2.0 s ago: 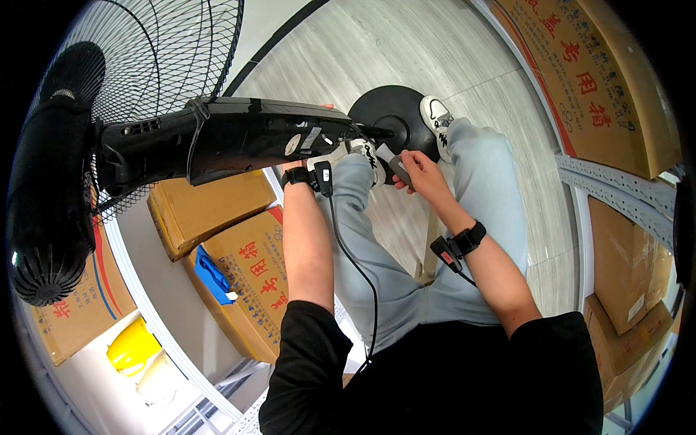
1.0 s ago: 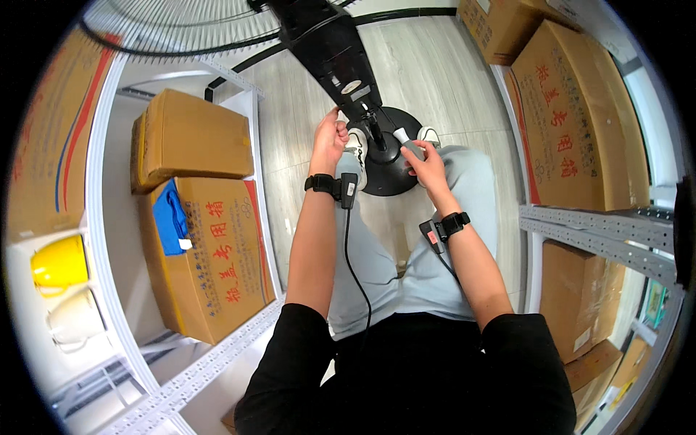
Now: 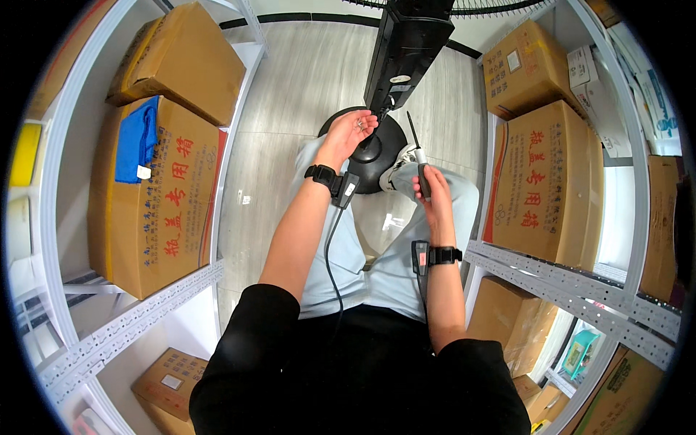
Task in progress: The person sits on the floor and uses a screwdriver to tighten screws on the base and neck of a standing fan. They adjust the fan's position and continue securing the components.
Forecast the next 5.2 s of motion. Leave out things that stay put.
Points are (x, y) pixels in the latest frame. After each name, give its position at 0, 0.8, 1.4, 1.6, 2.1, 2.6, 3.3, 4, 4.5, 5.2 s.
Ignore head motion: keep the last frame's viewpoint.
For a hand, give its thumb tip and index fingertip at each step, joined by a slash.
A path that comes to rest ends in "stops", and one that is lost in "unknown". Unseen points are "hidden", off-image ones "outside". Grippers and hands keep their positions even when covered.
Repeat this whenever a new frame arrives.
gray and white handled screwdriver: (420, 159) (407, 164) (413, 166) (416, 166) (411, 161) (401, 148) (402, 137) stops
left hand: (361, 111)/(370, 112) (373, 116)/(378, 112) (374, 123)/(381, 121) (376, 123)/(382, 122) (374, 110)/(383, 110) (378, 99)/(390, 97) (386, 105)/(397, 102) stops
right hand: (426, 168)/(421, 168) (409, 177)/(415, 172) (415, 183)/(427, 170) (419, 184)/(430, 170) (412, 181)/(423, 166) (401, 166)/(412, 158) (412, 148)/(406, 146) (409, 149)/(409, 146) (401, 154)/(407, 148) (409, 150)/(404, 149)

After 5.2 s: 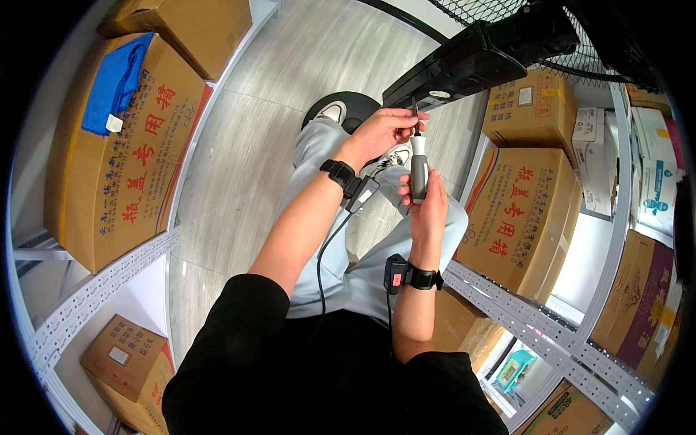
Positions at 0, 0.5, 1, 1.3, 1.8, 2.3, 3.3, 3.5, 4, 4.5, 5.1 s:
gray and white handled screwdriver: (419, 149) (417, 148) (417, 147) (418, 147) (417, 147) (418, 146) (418, 167) (417, 174) stops
left hand: (414, 118)/(424, 119) (415, 118)/(423, 119) (413, 118)/(424, 118) (413, 118)/(423, 118) (414, 116)/(424, 117) (414, 115)/(423, 115) (400, 120)/(407, 117) (398, 115)/(403, 123) (398, 115)/(408, 120) stops
right hand: (425, 170)/(416, 165) (430, 169)/(416, 163) (424, 168)/(415, 161) (431, 165)/(419, 164) (425, 164)/(415, 162) (433, 162)/(414, 160) (430, 184)/(415, 178) (427, 191)/(415, 184) (424, 196)/(416, 188) stops

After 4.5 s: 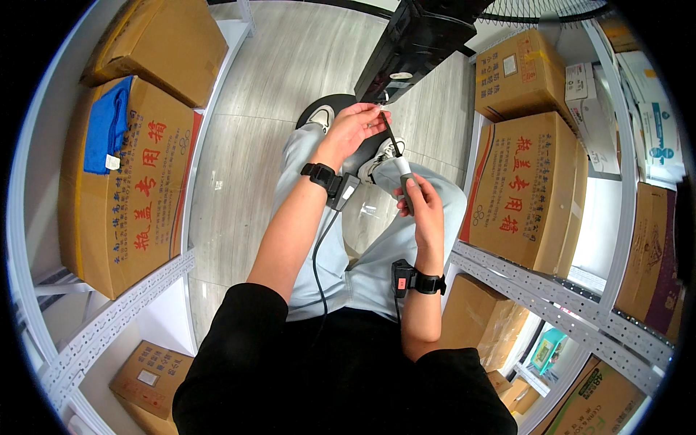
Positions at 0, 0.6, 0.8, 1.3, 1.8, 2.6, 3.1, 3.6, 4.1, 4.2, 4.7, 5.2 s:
gray and white handled screwdriver: (403, 166) (403, 166) (405, 166) (423, 164) (428, 146) (423, 136) stops
left hand: (376, 107)/(383, 106) (376, 105)/(385, 105) (377, 105)/(387, 105) (404, 104)/(414, 105) (404, 92)/(415, 91) (414, 107)/(426, 108) (415, 105)/(425, 107) (414, 106)/(425, 104) (412, 106)/(423, 102) (411, 104)/(423, 102) (408, 103)/(420, 100) (404, 98)/(419, 99)
right hand: (409, 181)/(405, 175) (408, 181)/(407, 173) (408, 182)/(410, 174) (420, 181)/(430, 171) (427, 164)/(436, 154) (435, 148)/(425, 143) (428, 153)/(425, 148) (426, 155)/(426, 150) (433, 154)/(427, 151) (433, 153)/(427, 150) (431, 154)/(424, 151) (437, 152)/(424, 149)

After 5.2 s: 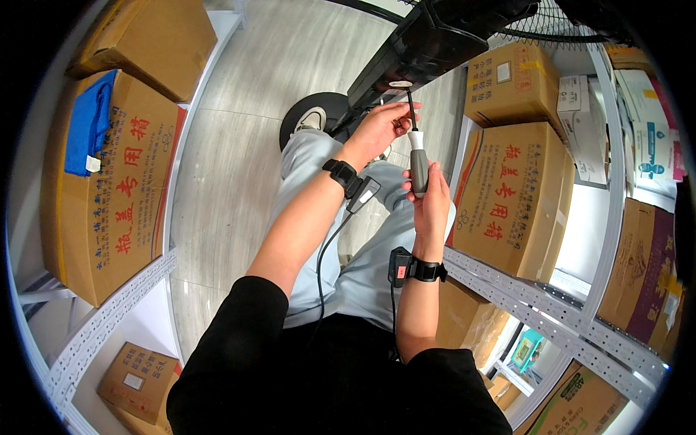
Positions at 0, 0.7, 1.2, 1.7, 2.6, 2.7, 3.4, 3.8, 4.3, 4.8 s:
gray and white handled screwdriver: (416, 144) (420, 144) (418, 143) (420, 143) (420, 180) stops
left hand: (405, 105)/(419, 107) (403, 113)/(412, 104) (399, 107)/(410, 109) (399, 110)/(410, 110) (389, 108)/(396, 114) (389, 108)/(396, 114) (391, 111)/(397, 112) (395, 115)/(400, 112) stops
right hand: (434, 163)/(421, 158) (427, 162)/(424, 157) (420, 163)/(421, 157) (424, 161)/(421, 156) (424, 201)/(425, 194) (423, 201)/(424, 194) (424, 199)/(427, 192) stops

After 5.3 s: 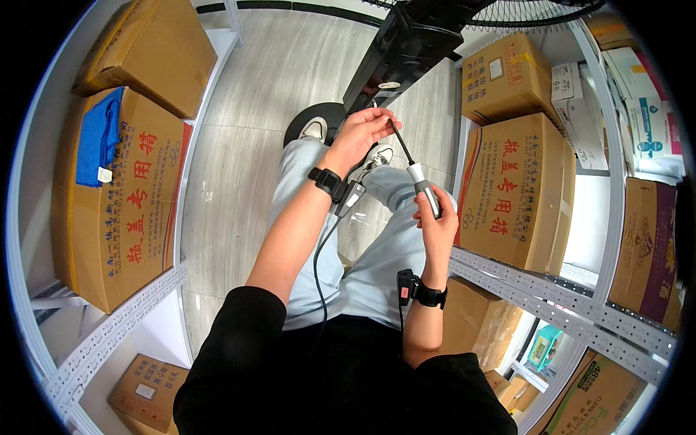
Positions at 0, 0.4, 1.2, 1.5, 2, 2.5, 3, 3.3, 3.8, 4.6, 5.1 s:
gray and white handled screwdriver: (416, 173) (421, 175) (425, 156) (425, 146) (419, 131) (412, 128) stops
left hand: (385, 116)/(391, 114) (387, 121)/(394, 122) (385, 84)/(399, 82) (387, 77)/(400, 73) (394, 82)/(413, 86) (399, 90)/(412, 90) (400, 92)/(411, 92) (397, 89)/(412, 87) (399, 89)/(405, 88) (373, 90)/(384, 85) (352, 114)/(356, 112)
right hand: (421, 195)/(427, 186) (425, 198)/(436, 186) (422, 186)/(436, 170) (427, 176)/(440, 161) (422, 155)/(429, 146) (420, 155)/(424, 141) (420, 156)/(426, 142) (424, 152)/(417, 140) (415, 152)/(429, 136) (409, 149)/(415, 134) (412, 147)/(413, 137)

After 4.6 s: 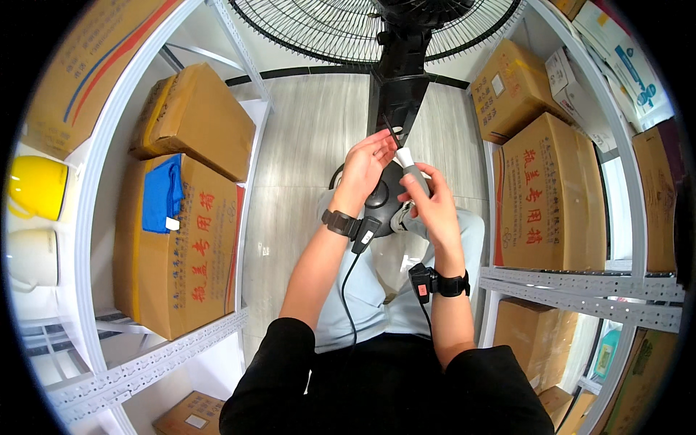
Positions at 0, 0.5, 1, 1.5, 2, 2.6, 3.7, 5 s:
gray and white handled screwdriver: (407, 161) (407, 162) (418, 196) (406, 208) (411, 208) (413, 207) (446, 171) (433, 151)
small metal screws: hidden hidden (362, 177) (377, 171) (384, 171) (385, 169) (417, 112) hidden
left hand: (378, 138)/(387, 131) (371, 161)/(375, 159) (367, 162)/(372, 158) (375, 164)/(379, 160) (382, 160)/(387, 156) (384, 163)/(391, 160) stops
right hand: (408, 178)/(415, 166) (411, 176)/(414, 168) (418, 213)/(426, 198) (410, 224)/(416, 213) (414, 224)/(421, 212) (417, 224)/(424, 209) (447, 190)/(457, 179) (442, 163)/(439, 159)

